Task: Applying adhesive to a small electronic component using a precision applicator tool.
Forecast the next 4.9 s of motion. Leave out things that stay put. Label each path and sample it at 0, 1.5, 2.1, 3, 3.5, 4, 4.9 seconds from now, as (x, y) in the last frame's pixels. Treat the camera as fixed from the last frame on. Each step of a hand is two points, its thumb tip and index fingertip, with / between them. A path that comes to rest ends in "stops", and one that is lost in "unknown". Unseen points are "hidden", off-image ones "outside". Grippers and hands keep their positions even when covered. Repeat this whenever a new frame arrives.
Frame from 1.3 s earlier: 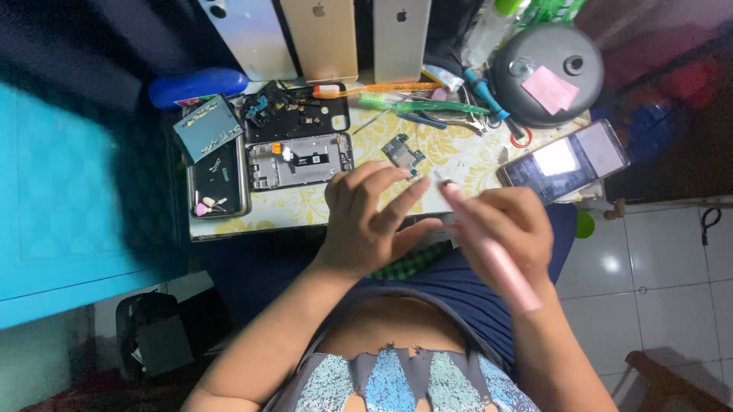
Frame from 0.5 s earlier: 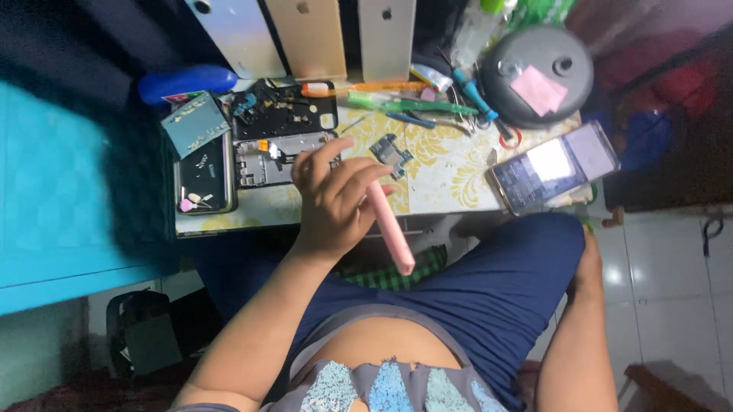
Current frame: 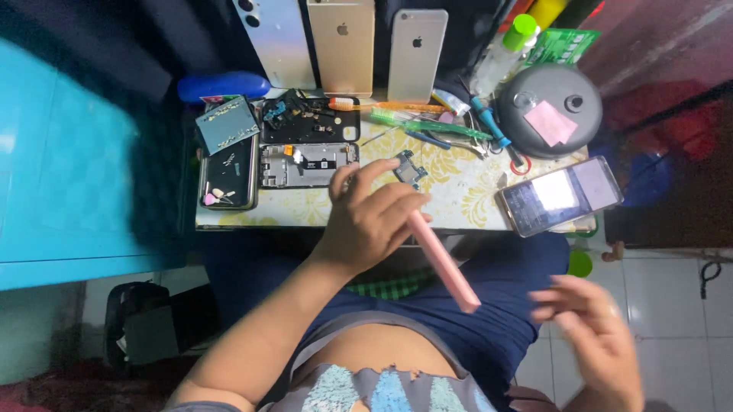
pink pen-shaped precision tool: (438, 254) (479, 245) (466, 225) (449, 222) (448, 223) (470, 219) (458, 228)
left hand: (431, 216)/(426, 200) (451, 195)/(444, 215) (390, 172)/(404, 164) (379, 224)/(398, 189) (380, 224)/(397, 189) (385, 217)/(391, 192) (397, 236)/(404, 175)
right hand: (562, 317)/(555, 283) (472, 224)/(462, 205) (442, 211)/(452, 190) (432, 208)/(444, 202) (431, 210)/(443, 202) (450, 203)/(451, 182) (437, 214)/(441, 206)

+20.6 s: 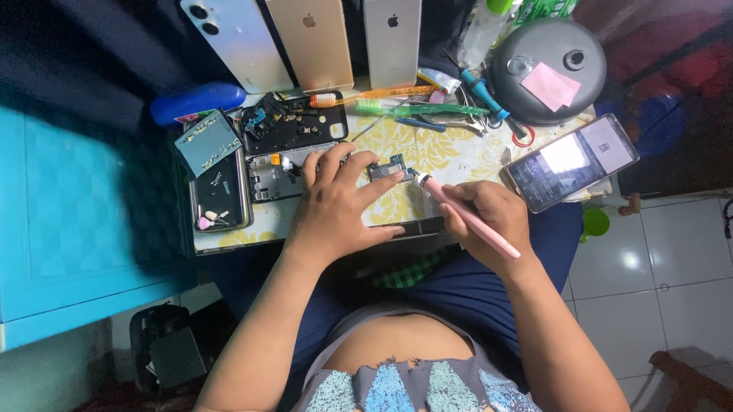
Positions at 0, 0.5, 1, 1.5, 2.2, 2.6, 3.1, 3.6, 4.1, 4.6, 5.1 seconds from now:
pink pen-shaped precision tool: (468, 216) (471, 218) (473, 219) (486, 216) (393, 241) (380, 232) (383, 235) (365, 238) (363, 244) (357, 241) (372, 213)
left hand: (396, 229)/(397, 182) (398, 229)/(398, 180) (395, 227)/(396, 183) (396, 228)/(394, 184) (359, 212)/(402, 209) (365, 220)/(382, 192) (362, 221)/(388, 194) (330, 217)/(357, 191) (345, 213)/(373, 213) (340, 204)/(365, 200) (357, 183)/(371, 168)
right hand: (443, 204)/(455, 193) (446, 207)/(454, 191) (445, 212)/(437, 199) (468, 209)/(453, 197) (416, 290)/(406, 226) (377, 229)/(376, 266) (385, 233)/(372, 264) (380, 254)/(371, 266) (386, 290)/(392, 286) (373, 288)/(373, 289) (388, 264)/(390, 247)

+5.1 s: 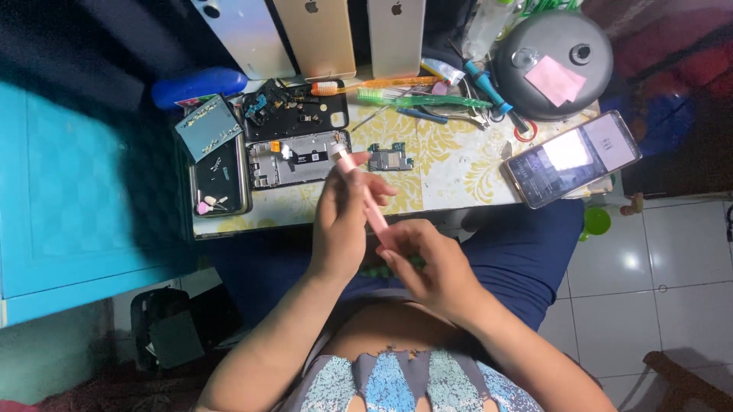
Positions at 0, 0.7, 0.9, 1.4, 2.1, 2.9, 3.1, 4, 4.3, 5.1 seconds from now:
pink pen-shaped precision tool: (368, 204) (505, 195) (471, 193) (467, 199) (458, 210) stops
left hand: (353, 173)/(368, 159) (453, 191)/(444, 168) (399, 186)/(386, 162) (398, 221)/(391, 166) stops
right hand: (382, 255)/(385, 238) (492, 199)/(491, 154) (459, 183)/(451, 162) (445, 185)/(445, 167) (437, 200)/(432, 182) (438, 198)/(433, 182) (439, 197)/(433, 179) (440, 198)/(434, 179) (437, 200)/(433, 181) (441, 202)/(436, 187)

